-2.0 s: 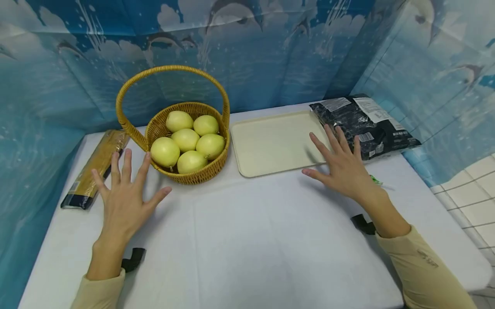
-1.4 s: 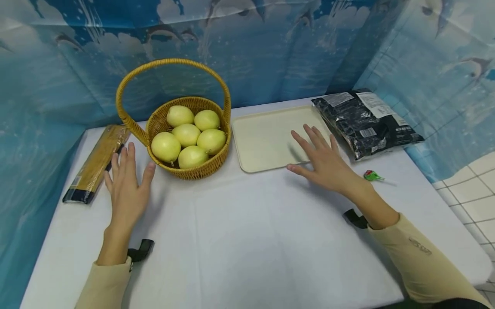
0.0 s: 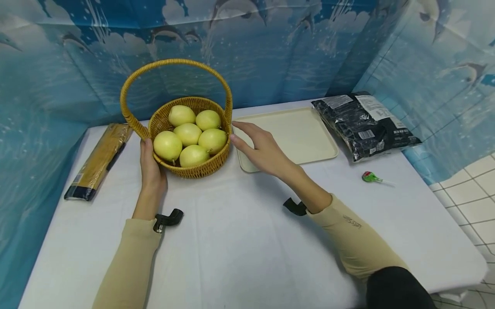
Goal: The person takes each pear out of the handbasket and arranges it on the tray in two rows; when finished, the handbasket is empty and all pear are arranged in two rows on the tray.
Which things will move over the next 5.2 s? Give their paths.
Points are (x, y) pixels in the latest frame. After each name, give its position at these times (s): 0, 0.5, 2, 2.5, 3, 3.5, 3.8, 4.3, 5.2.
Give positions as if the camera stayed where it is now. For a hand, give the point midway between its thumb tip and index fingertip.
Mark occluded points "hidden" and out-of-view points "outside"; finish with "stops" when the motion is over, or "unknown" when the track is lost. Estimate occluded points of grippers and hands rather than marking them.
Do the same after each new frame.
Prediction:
yellow-green pear: (168, 146) (168, 146) (168, 146) (166, 145) (166, 144) (167, 143) (177, 146) (212, 139) (249, 124)
right hand: (239, 130) (222, 130) (171, 139) (167, 142) (169, 144) (170, 142) (181, 142) (216, 134) (255, 118)

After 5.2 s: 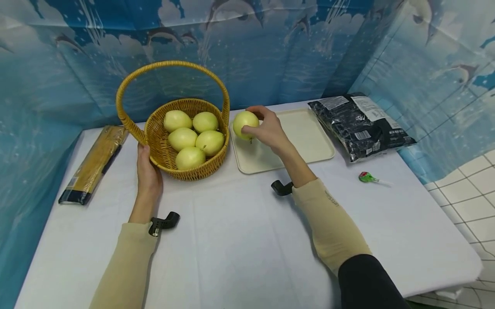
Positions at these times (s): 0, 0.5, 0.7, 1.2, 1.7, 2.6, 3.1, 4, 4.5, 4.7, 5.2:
right hand: (252, 119) (248, 118) (247, 117) (249, 117) (250, 115) (255, 113) (253, 114) (224, 134) (207, 143) (202, 145) (194, 155)

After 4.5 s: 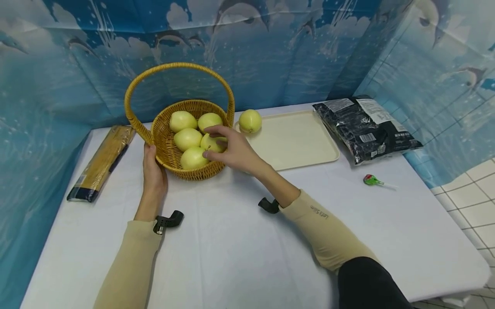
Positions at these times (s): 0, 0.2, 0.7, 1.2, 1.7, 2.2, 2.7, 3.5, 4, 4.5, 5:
yellow-green pear: (195, 159) (195, 159) (195, 159) (193, 159) (191, 158) (191, 158) (190, 158) (188, 155) (191, 153) (200, 148) (221, 133)
right hand: (212, 143) (207, 146) (199, 155) (196, 156) (193, 155) (193, 157) (192, 157) (191, 154) (195, 149) (204, 144) (227, 127)

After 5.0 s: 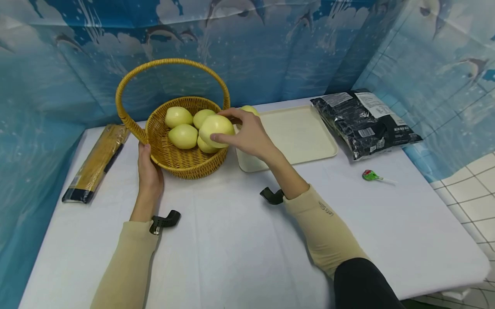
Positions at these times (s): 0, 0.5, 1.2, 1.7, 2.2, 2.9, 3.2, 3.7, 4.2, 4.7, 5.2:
yellow-green pear: (217, 131) (247, 112) (272, 108) (271, 109) (270, 113) stops
right hand: (223, 125) (254, 106) (280, 103) (278, 105) (278, 105) (266, 92) (254, 101) (229, 124) (218, 127) (215, 130) (212, 135)

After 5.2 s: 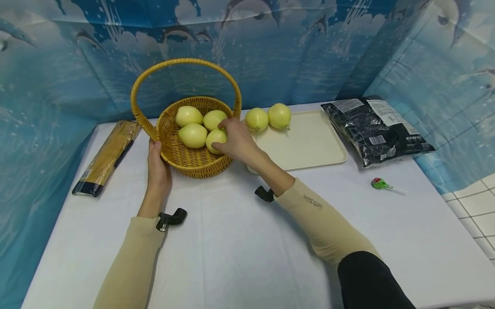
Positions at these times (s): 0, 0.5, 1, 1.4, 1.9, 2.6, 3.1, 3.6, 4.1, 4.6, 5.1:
yellow-green pear: (218, 142) (216, 144) (214, 147) (213, 148) (211, 147) (209, 142) (219, 138) (237, 129) (260, 119) (285, 108) (300, 105)
right hand: (223, 135) (219, 140) (217, 149) (216, 150) (214, 148) (211, 141) (219, 136) (239, 126) (262, 115) (289, 100) (307, 97)

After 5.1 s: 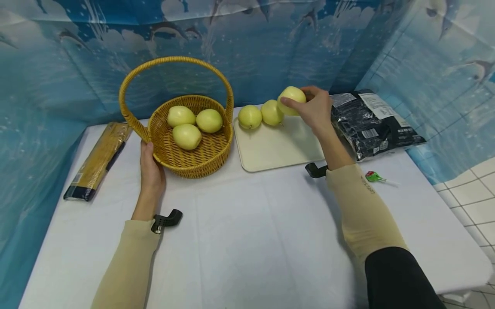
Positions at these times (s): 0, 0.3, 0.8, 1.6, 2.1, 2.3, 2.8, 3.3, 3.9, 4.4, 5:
right hand: (299, 93) (304, 95) (307, 102) (313, 99) (304, 93) (293, 99) (263, 114) (231, 124) (208, 123) (201, 124) (197, 127)

